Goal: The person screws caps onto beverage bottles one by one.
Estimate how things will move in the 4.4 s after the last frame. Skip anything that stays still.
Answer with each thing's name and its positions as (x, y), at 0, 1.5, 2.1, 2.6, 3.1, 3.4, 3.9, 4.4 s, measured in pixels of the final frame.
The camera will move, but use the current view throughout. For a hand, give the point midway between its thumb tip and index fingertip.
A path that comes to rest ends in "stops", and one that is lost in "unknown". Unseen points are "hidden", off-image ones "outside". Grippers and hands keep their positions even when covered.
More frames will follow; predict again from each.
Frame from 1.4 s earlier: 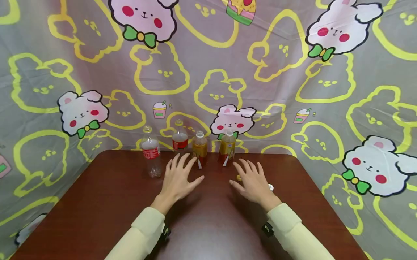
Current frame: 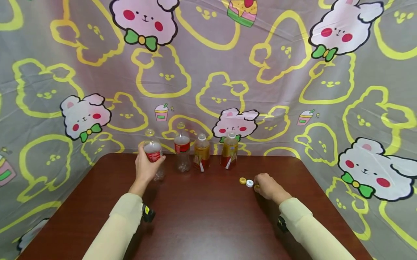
clear cola bottle with red label: (154, 157) (172, 164) (187, 175) (189, 180) stops
yellow bottle cap: (257, 187) (244, 163) (223, 166) (220, 171) stops
left hand: (154, 150) (175, 162) (191, 174) (195, 179) stops
right hand: (257, 189) (242, 166) (220, 169) (218, 173) (219, 177) (220, 178) (222, 174) (219, 177)

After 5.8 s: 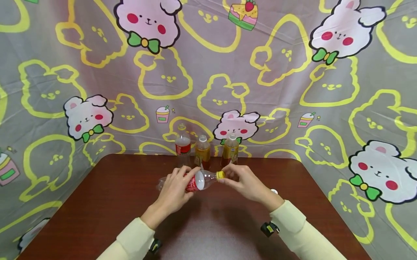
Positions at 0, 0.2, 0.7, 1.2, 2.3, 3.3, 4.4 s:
clear cola bottle with red label: (191, 181) (192, 183) (190, 183) (190, 183) (189, 181) (193, 184) (162, 163)
yellow bottle cap: (221, 175) (222, 178) (221, 176) (220, 177) (218, 176) (220, 177) (168, 141)
left hand: (198, 181) (200, 182) (199, 182) (198, 183) (197, 182) (201, 184) (166, 159)
right hand: (219, 179) (223, 180) (218, 177) (219, 181) (217, 182) (220, 179) (248, 174)

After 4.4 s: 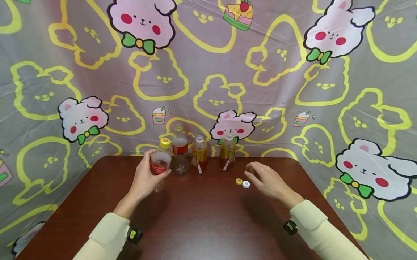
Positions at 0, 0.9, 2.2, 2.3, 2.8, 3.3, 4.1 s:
clear cola bottle with red label: (160, 165) (145, 162) stops
yellow bottle cap: (165, 143) (141, 137) (137, 139) stops
white bottle cap: (271, 191) (271, 191) (276, 194) (276, 193) (270, 187) (265, 178) (258, 177)
left hand: (163, 161) (145, 155) (138, 155) (137, 154) (158, 154) (192, 155) (202, 150)
right hand: (245, 174) (264, 186) (272, 195) (272, 195) (266, 187) (261, 179) (253, 177)

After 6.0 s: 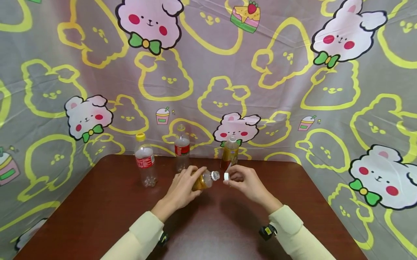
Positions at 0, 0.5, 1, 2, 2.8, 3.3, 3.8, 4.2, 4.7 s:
tea bottle with amber label: (198, 181) (196, 186) stops
white bottle cap: (226, 177) (219, 182) (218, 184) stops
left hand: (204, 180) (203, 185) (204, 187) stops
right hand: (225, 180) (218, 184) (217, 186) (217, 186) (224, 185) (218, 187) (218, 190) (224, 189) (217, 189)

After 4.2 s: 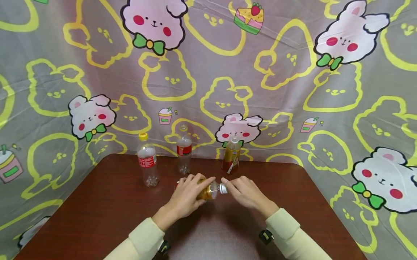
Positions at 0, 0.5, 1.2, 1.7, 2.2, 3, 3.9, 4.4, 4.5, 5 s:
tea bottle with amber label: (202, 189) (200, 189) (200, 189) (200, 191) (202, 191) (201, 192) (202, 189) (195, 186) (192, 185) (173, 177)
white bottle cap: (223, 188) (221, 187) (221, 188) (221, 190) (222, 190) (221, 190) (221, 186) (212, 181) (207, 177) (177, 161)
left hand: (210, 190) (207, 190) (209, 190) (208, 193) (210, 192) (209, 193) (211, 191) (202, 186) (197, 184) (175, 172)
right hand: (226, 189) (219, 190) (220, 189) (219, 193) (222, 192) (217, 194) (224, 191) (222, 190) (223, 190) (243, 181)

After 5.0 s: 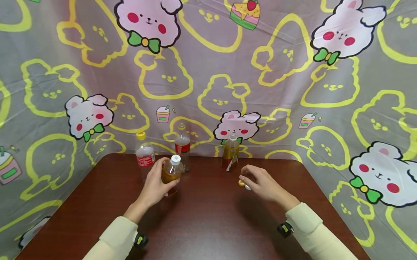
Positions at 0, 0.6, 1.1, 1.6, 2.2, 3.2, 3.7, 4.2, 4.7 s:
tea bottle with amber label: (171, 176) (163, 177) (159, 177) stops
white bottle cap: (175, 160) (162, 159) (156, 160) stops
white bottle cap: (248, 186) (248, 186) (250, 184) (250, 184) (252, 186) (261, 175) (260, 171) (258, 169) (256, 166)
left hand: (174, 170) (163, 170) (159, 171) (156, 167) (176, 163) (223, 155) (231, 149) (230, 148) (225, 151)
right hand: (240, 178) (246, 180) (246, 182) (246, 186) (249, 186) (258, 179) (257, 173) (255, 172) (252, 169)

